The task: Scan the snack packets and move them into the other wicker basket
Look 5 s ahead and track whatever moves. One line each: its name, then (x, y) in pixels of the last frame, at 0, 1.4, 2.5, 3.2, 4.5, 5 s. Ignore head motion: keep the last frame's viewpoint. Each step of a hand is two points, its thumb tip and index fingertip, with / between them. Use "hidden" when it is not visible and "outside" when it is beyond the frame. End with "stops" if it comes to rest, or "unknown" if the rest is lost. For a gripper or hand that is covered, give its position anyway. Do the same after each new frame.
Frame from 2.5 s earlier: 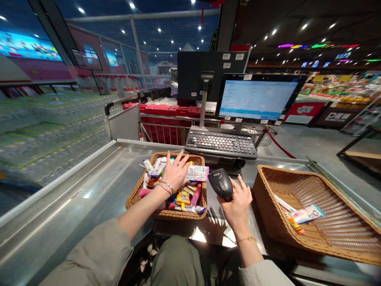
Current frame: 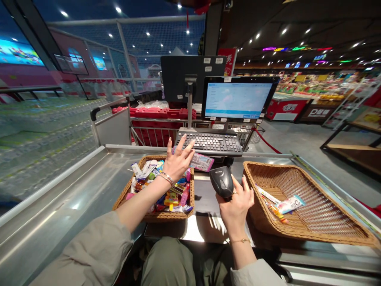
black handheld barcode scanner: (222, 182) (334, 194) (244, 169) (201, 173) (203, 180) (200, 177)
flat pink blister pack: (200, 162) (276, 197) (285, 211) stops
slim blue and brown packet: (176, 189) (176, 189) (176, 189) (176, 189) (170, 174) (178, 163)
left hand: (189, 160)/(198, 152) (282, 174)/(299, 167) (193, 166)/(197, 153) (168, 189)/(170, 178) (162, 174)/(165, 169) (170, 160)/(173, 157)
right hand: (219, 190)/(224, 186) (314, 193)/(326, 196) (238, 176)/(242, 174) (200, 182)/(201, 177) (202, 188)/(203, 181) (203, 184)/(204, 182)

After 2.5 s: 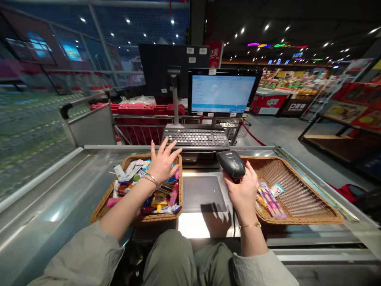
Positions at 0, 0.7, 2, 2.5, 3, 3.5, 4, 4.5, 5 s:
black handheld barcode scanner: (231, 164) (188, 172) (190, 178) (187, 175) (186, 173) (186, 173) (187, 173) (197, 171) (226, 169)
slim blue and brown packet: (160, 187) (160, 187) (157, 175) (164, 163) (170, 156) (171, 156) (172, 155) (179, 153) (201, 154)
left hand: (180, 164)/(183, 150) (155, 190)/(157, 178) (146, 176)/(150, 170) (154, 160)/(157, 157) (159, 155)/(164, 151) (160, 155)/(165, 150) (160, 156)/(166, 150) (167, 154)/(172, 148) (190, 153)/(194, 148)
right hand: (225, 172)/(229, 170) (187, 181)/(189, 175) (190, 186)/(191, 179) (190, 183)/(191, 181) (191, 180)/(190, 176) (192, 181)/(190, 176) (193, 181)/(191, 177) (202, 180)/(200, 173) (225, 180)/(227, 175)

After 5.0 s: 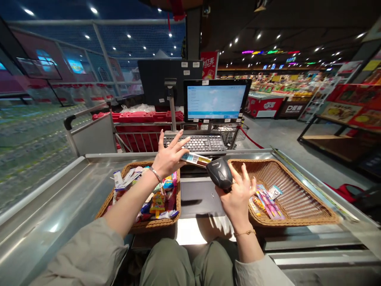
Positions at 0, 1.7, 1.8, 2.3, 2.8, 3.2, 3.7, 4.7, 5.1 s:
black handheld barcode scanner: (220, 173) (298, 184) (290, 181) (237, 172) (195, 183) (191, 191) stops
slim blue and brown packet: (196, 160) (252, 197) stops
yellow snack packet: (158, 203) (158, 203) (158, 203) (158, 203) (158, 203) (158, 203) (159, 203) (151, 186) (154, 193)
left hand: (185, 158)/(189, 154) (237, 174)/(238, 156) (230, 176)/(229, 157) (189, 179)/(185, 158) (160, 191)/(160, 172) (154, 214)/(160, 191) (159, 215)/(164, 215) (145, 175)/(144, 180) (146, 184)/(145, 181)
right hand: (220, 183)/(221, 179) (282, 184)/(287, 187) (277, 183)/(283, 185) (230, 179)/(238, 173) (195, 193)/(196, 186) (191, 200)/(190, 193) stops

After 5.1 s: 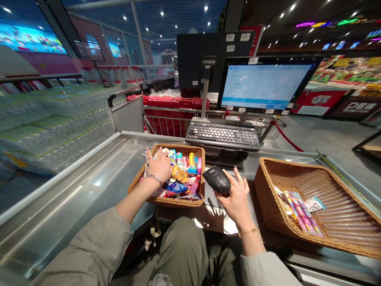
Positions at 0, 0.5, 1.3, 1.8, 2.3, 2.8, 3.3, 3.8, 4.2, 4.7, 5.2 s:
black handheld barcode scanner: (217, 180) (217, 180) (218, 181) (219, 181) (221, 181) (221, 181) (228, 179) (231, 179) (231, 179) (236, 178) (260, 180)
yellow snack packet: (180, 174) (182, 177) (180, 172) (186, 162) (199, 161) (210, 158) (220, 156) (225, 154) (225, 153) (227, 152) (239, 153)
left hand: (173, 164)/(172, 162) (178, 180)/(181, 162) (175, 178)/(179, 165) (181, 168)/(184, 153) (193, 166)/(196, 151) (202, 162)/(206, 148) (211, 160)/(217, 146) (216, 157)/(224, 144) (217, 157)/(224, 143) (219, 156)/(226, 143) (231, 156)/(239, 142)
right hand: (217, 189)/(217, 181) (218, 189)/(217, 180) (218, 190)/(218, 181) (220, 190)/(219, 181) (221, 190)/(223, 183) (222, 189)/(223, 184) (233, 187)/(233, 181) (234, 186)/(234, 181) (234, 186)/(234, 183) (236, 185)/(239, 179) (252, 187)/(264, 179)

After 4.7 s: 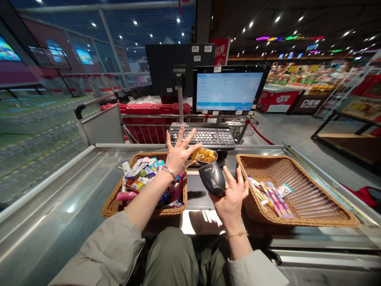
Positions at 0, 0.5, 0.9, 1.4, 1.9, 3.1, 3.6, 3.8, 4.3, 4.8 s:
black handheld barcode scanner: (213, 179) (233, 177) (262, 177) (309, 178) (321, 178) (202, 167) (181, 179) (180, 178) (180, 176) (180, 175)
yellow snack packet: (204, 155) (214, 154) (229, 159) (253, 166) hidden (285, 202) stops
left hand: (197, 159)/(201, 147) (207, 158)/(212, 145) (226, 162)/(233, 147) (251, 167)/(265, 152) (276, 173)/(293, 156) (170, 172)/(172, 159) (158, 175)/(160, 159) (156, 172)/(160, 156) (159, 168)/(167, 159) (157, 171)/(159, 165)
right hand: (213, 185)/(215, 179) (227, 185)/(236, 176) (252, 183)/(270, 173) (291, 179)/(306, 180) (303, 178)/(311, 183) (201, 177)/(203, 169) (184, 187)/(183, 181) (182, 187)/(180, 179) (182, 184)/(181, 177) (181, 183)/(180, 178)

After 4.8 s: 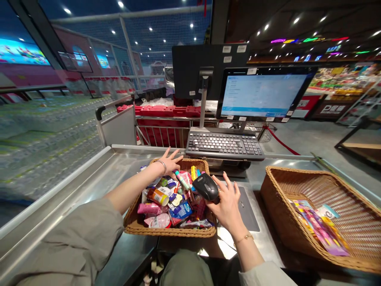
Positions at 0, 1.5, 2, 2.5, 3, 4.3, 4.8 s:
black handheld barcode scanner: (206, 188) (220, 188) (229, 189) (230, 190) (230, 191) (230, 191) (244, 192)
teal-capped green and pink tube: (183, 180) (193, 177) (211, 168) (217, 166) (219, 166) (221, 166) (233, 168)
left hand: (176, 179)/(178, 172) (181, 178)/(184, 171) (199, 172)/(199, 163) (205, 171)/(204, 161) (208, 169)/(206, 161) (209, 170)/(209, 162) (218, 171)/(220, 163)
right hand: (208, 198)/(206, 191) (220, 198)/(221, 189) (227, 198)/(231, 194) (230, 200)/(233, 197) (231, 200)/(233, 197) (231, 201)/(233, 196) (244, 202)/(247, 198)

